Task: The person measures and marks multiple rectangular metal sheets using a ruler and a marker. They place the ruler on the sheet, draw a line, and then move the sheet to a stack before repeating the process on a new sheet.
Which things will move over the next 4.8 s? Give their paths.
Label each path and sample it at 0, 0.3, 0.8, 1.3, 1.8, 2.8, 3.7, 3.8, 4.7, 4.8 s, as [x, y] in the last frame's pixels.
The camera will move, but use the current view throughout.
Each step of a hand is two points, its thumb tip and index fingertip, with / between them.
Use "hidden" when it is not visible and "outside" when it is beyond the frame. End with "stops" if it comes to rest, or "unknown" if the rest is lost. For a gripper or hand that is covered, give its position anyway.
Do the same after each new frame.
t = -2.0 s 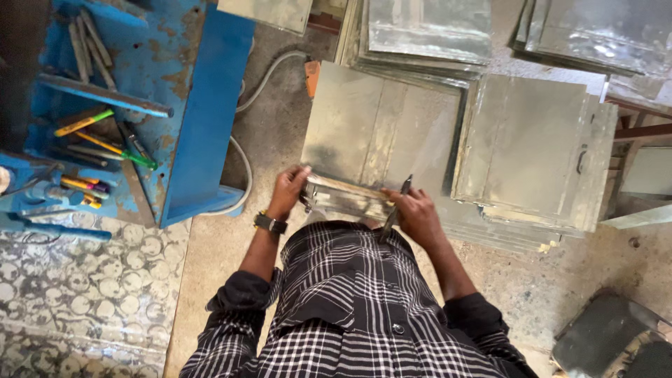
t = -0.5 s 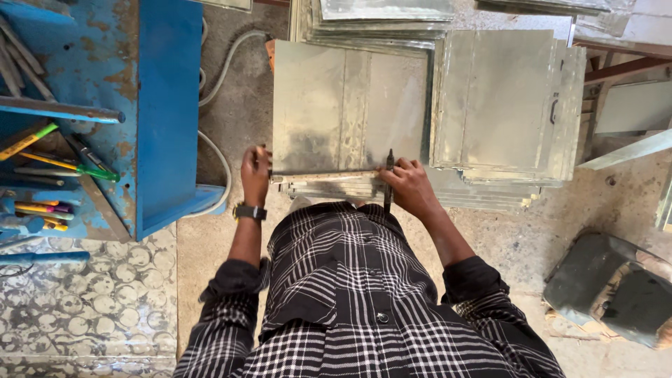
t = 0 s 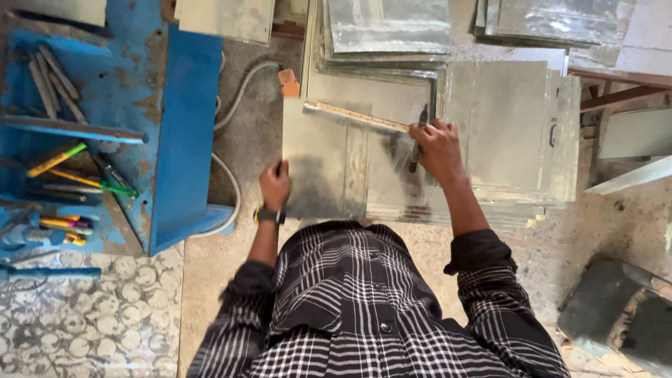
tape measure with yellow blade: [362, 118] [343, 121] [344, 124] [345, 126] [345, 126] [407, 173] [370, 157] [371, 158] [385, 177] [388, 180]
black marker: [418, 139] [398, 132] [398, 137] [396, 136] [396, 136] [415, 175] [377, 156] [377, 157] [392, 187] [397, 191]
rectangular metal sheet: [326, 160] [326, 171] [329, 172] [326, 175] [326, 175] [375, 78] outside outside outside outside
rectangular metal sheet: [390, 23] [390, 23] [390, 23] [390, 23] [390, 23] [390, 23] [390, 23] [390, 23] [404, 30] [395, 35]
left hand: [286, 161]/[284, 159] [286, 171]/[283, 169] [322, 144]/[311, 120] [331, 141]/[323, 117] [330, 141]/[322, 117] [306, 75]/[296, 83] outside outside [394, 102]/[400, 51] [389, 86]/[399, 56]
right hand: [422, 144]/[412, 132] [405, 137]/[390, 126] [404, 143]/[394, 132] [401, 140]/[391, 131] [401, 141]/[390, 131] [404, 182]/[407, 163] [373, 169]/[370, 160] [373, 167]/[370, 158] [386, 184]/[389, 171] [388, 186]/[396, 183]

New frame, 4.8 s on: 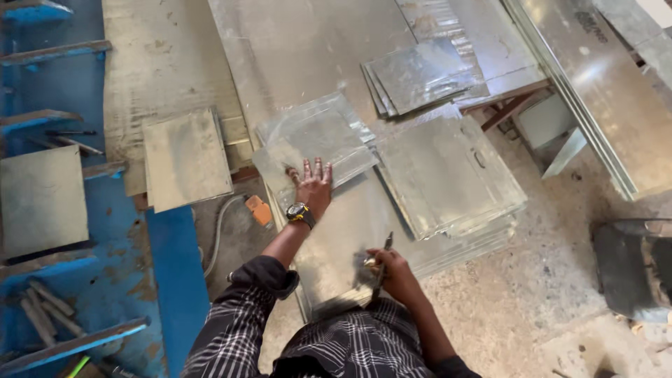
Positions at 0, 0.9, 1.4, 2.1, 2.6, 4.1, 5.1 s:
tape measure with yellow blade: [370, 260] [358, 250] [315, 263] [400, 205] [389, 227] [310, 253] [292, 221]
black marker: [382, 267] [373, 255] [331, 264] [419, 213] [408, 234] [327, 257] [342, 203]
rectangular metal sheet: [313, 155] [310, 259] [300, 260] [249, 251] [280, 248] [294, 272] [294, 272]
left hand: [333, 184]/[329, 160] [285, 266]/[267, 267] [303, 251]/[295, 249] [248, 274]/[242, 268] [326, 221]/[318, 215] [293, 251]/[292, 257] [247, 237]/[243, 245]
right hand: [373, 265]/[377, 260] [357, 259]/[367, 248] [321, 273]/[326, 264] [395, 212]/[413, 206] [385, 233]/[401, 229] [324, 255]/[318, 258] [349, 203]/[334, 202]

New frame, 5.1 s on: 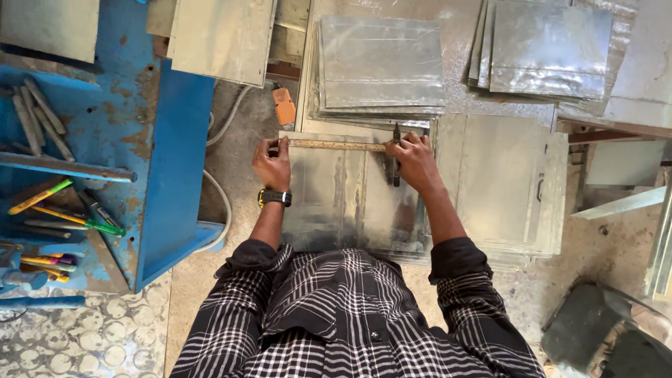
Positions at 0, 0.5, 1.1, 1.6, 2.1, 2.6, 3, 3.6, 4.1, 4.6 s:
tape measure with yellow blade: [338, 145] [339, 148] [339, 147] [336, 151] [332, 153] stops
black marker: [396, 154] [395, 157] [393, 158] [407, 148] [396, 141] stops
left hand: [285, 137]/[278, 143] [287, 140]/[278, 144] [371, 179]/[353, 146] [383, 184]/[373, 153] stops
right hand: [403, 157]/[389, 149] [402, 161]/[388, 150] [397, 162]/[387, 153] [393, 143]/[390, 134] [372, 147]/[378, 141] stops

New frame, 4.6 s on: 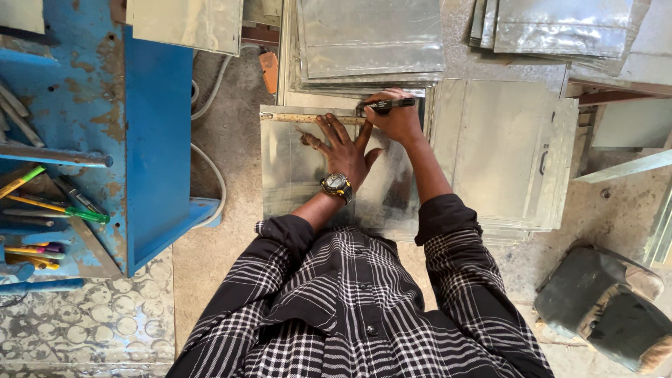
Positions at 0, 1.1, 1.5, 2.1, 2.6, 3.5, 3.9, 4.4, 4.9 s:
tape measure with yellow blade: [318, 119] [320, 117] [320, 118] [312, 147] [302, 207] [306, 208] [310, 207] [305, 199] [305, 198]
black marker: [390, 104] [381, 127] [378, 129] [374, 163] [358, 220] [361, 218] [373, 211] [367, 179] [362, 178]
left hand: [380, 149]/[369, 115] [375, 148]/[367, 114] [373, 150]/[367, 115] [369, 185]/[360, 149] [357, 236]/[345, 201] [355, 235]/[349, 205] [354, 228]/[351, 200] [358, 230]/[350, 195] [358, 228]/[350, 193]
right hand: [366, 111]/[368, 103] [382, 129]/[370, 115] [383, 127]/[370, 117] [373, 164]/[367, 156] [355, 218]/[349, 212] [360, 218]/[353, 211] [355, 217]/[357, 198] [347, 192]/[349, 184] [347, 193]/[347, 186]

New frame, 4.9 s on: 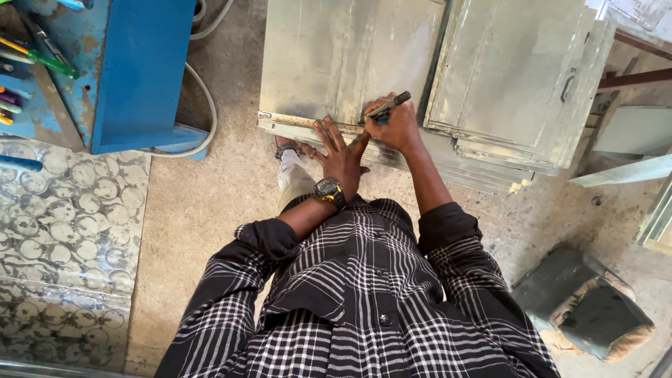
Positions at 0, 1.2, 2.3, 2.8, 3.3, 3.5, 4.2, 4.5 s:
tape measure with yellow blade: [316, 124] [317, 122] [317, 121] [317, 121] [322, 120] [326, 124] [408, 116] [407, 108]
black marker: [386, 106] [386, 108] [391, 108] [391, 107] [390, 126] [386, 136] [421, 128] [421, 120]
rectangular metal sheet: [316, 57] [316, 57] [316, 57] [316, 57] [316, 57] [316, 57] [305, 58] outside
left hand: [366, 169]/[368, 126] [367, 167]/[370, 125] [367, 167]/[370, 123] [367, 167]/[371, 123] [366, 163]/[371, 121] [362, 145]/[353, 112] [239, 71]/[241, 76] outside
right hand: [367, 120]/[369, 113] [369, 119]/[369, 114] [370, 117]/[371, 110] [369, 115]/[371, 109] [375, 131]/[376, 116] [374, 137]/[374, 119] [401, 119]/[419, 112] [399, 111]/[419, 104]

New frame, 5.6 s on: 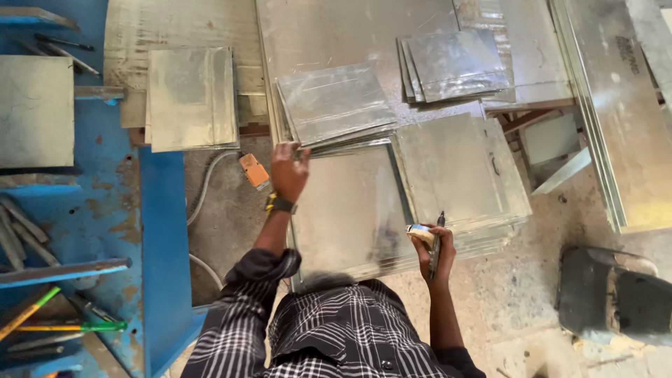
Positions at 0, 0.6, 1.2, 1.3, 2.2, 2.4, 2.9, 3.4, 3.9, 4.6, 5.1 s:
tape measure with yellow blade: [420, 233] [453, 242] [419, 248] [412, 255] [349, 245] [326, 235] [303, 187] [301, 182] [303, 182] [316, 184] [311, 180]
black marker: [437, 245] [469, 256] [438, 255] [432, 262] [366, 249] [341, 245] [363, 195] [353, 189] [353, 187] [368, 184] [363, 190]
rectangular metal sheet: [335, 104] [330, 110] [308, 229] [309, 227] [300, 231] [300, 231] [300, 231] [300, 231] [298, 229] [301, 227] [307, 225]
left hand: [307, 148]/[298, 145] [309, 154]/[309, 149] [336, 248]/[335, 249] [335, 240]/[324, 240] [272, 231]/[265, 234] [319, 231]/[320, 235] [244, 184]/[239, 191] [271, 178]/[254, 185] [328, 193]/[305, 180] [341, 195]/[331, 181] [289, 182]/[268, 174]
right hand: [415, 237]/[431, 231] [446, 245]/[464, 240] [413, 253]/[426, 243] [406, 259]/[418, 248] [345, 250]/[354, 238] [325, 245]/[329, 238] [364, 189]/[352, 188] [355, 183]/[340, 180] [352, 183]/[341, 179] [371, 180]/[358, 176] [366, 184]/[353, 183]

